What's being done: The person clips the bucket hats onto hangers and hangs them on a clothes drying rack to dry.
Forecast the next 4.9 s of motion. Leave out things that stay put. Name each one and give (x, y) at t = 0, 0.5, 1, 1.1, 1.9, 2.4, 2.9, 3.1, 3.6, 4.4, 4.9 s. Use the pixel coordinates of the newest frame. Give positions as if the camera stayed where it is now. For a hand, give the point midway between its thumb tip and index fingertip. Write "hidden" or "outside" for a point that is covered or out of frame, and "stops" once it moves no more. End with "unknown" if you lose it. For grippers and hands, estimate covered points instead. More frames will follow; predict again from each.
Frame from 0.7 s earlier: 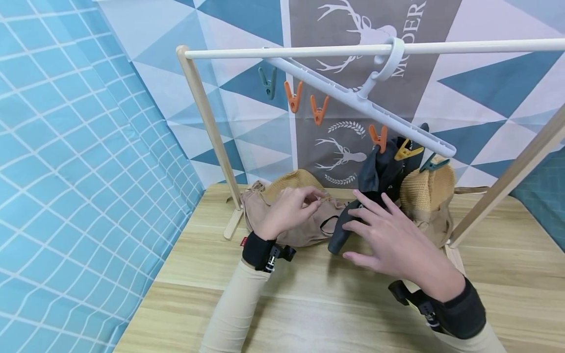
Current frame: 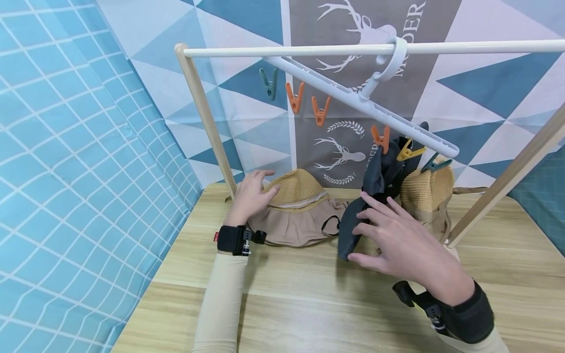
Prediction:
straw bucket hat with beige brim: (294, 205) (294, 205) (294, 205) (294, 205) (295, 203) (294, 202) (295, 203) (295, 203) (300, 195) (300, 192) (286, 195)
left hand: (273, 179) (266, 186) (267, 191) (267, 192) (263, 195) (258, 193) (257, 187) (257, 184) (257, 172) (246, 163) (227, 160)

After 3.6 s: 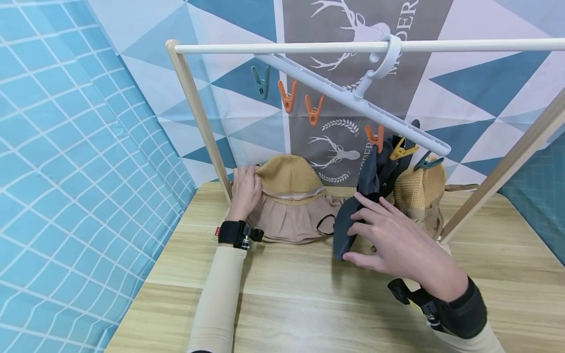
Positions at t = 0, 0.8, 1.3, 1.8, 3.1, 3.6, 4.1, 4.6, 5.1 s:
straw bucket hat with beige brim: (289, 197) (284, 191) (277, 191) (278, 196) (321, 226) (328, 236) (333, 234) (336, 235) (320, 241)
left hand: (251, 171) (240, 162) (220, 159) (213, 159) (245, 165) (262, 172) (258, 165) (273, 167) (275, 171)
right hand: (345, 251) (345, 250) (346, 248) (339, 230) (363, 191) (355, 214) (359, 217) (354, 224) (335, 226)

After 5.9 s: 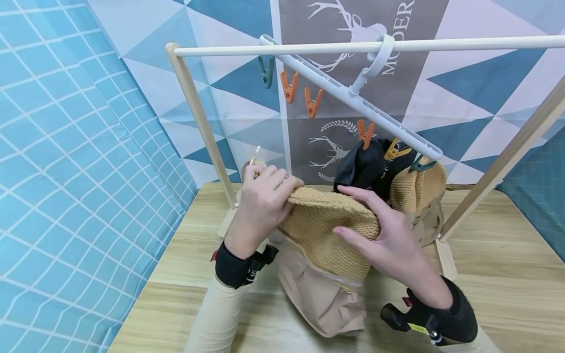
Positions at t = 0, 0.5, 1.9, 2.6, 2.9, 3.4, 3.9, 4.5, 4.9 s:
straw bucket hat with beige brim: (325, 254) (336, 255) (324, 224) (320, 226) (323, 241) (328, 226) (337, 209) (328, 208) (330, 220)
left hand: (292, 184) (297, 188) (253, 172) (260, 185) (279, 191) (278, 185) (276, 183) (267, 181) (276, 192)
right hand: (335, 211) (352, 210) (372, 198) (360, 211) (354, 226) (376, 210) (391, 196) (384, 202) (383, 203)

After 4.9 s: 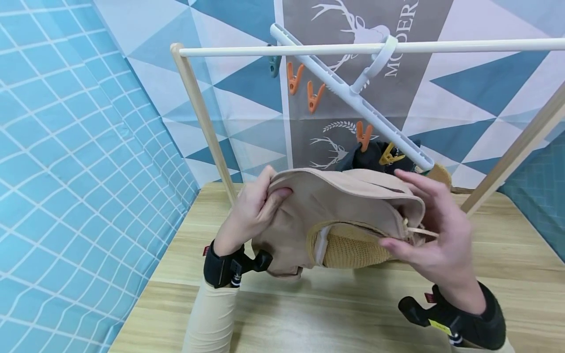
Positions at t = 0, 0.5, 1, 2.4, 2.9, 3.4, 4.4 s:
straw bucket hat with beige brim: (333, 221) (343, 225) (366, 199) (340, 204) (363, 198) (354, 190) (326, 184)
left hand: (279, 192) (288, 193) (285, 183) (265, 184) (264, 184) (247, 168) (235, 162)
right hand: (386, 204) (387, 211) (420, 186) (391, 200) (426, 190) (430, 177) (370, 197)

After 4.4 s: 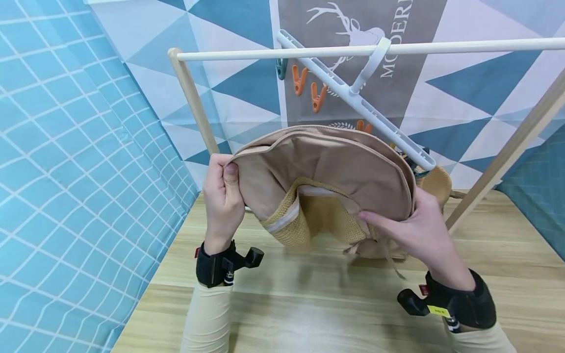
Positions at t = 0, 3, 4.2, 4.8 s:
straw bucket hat with beige brim: (322, 184) (371, 216) (341, 194) (323, 202)
left hand: (233, 164) (278, 184) (259, 179) (271, 195)

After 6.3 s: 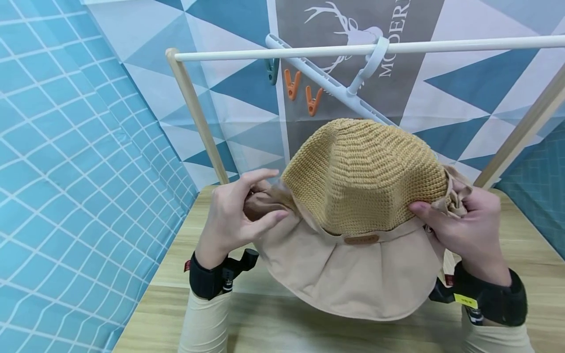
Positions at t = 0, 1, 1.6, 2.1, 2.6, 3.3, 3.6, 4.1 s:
straw bucket hat with beige brim: (355, 221) (343, 223) (335, 216) (324, 214) (330, 240) (343, 227) (342, 225) (338, 223)
left hand: (274, 191) (293, 177) (273, 176) (271, 177) (291, 192) (269, 177) stops

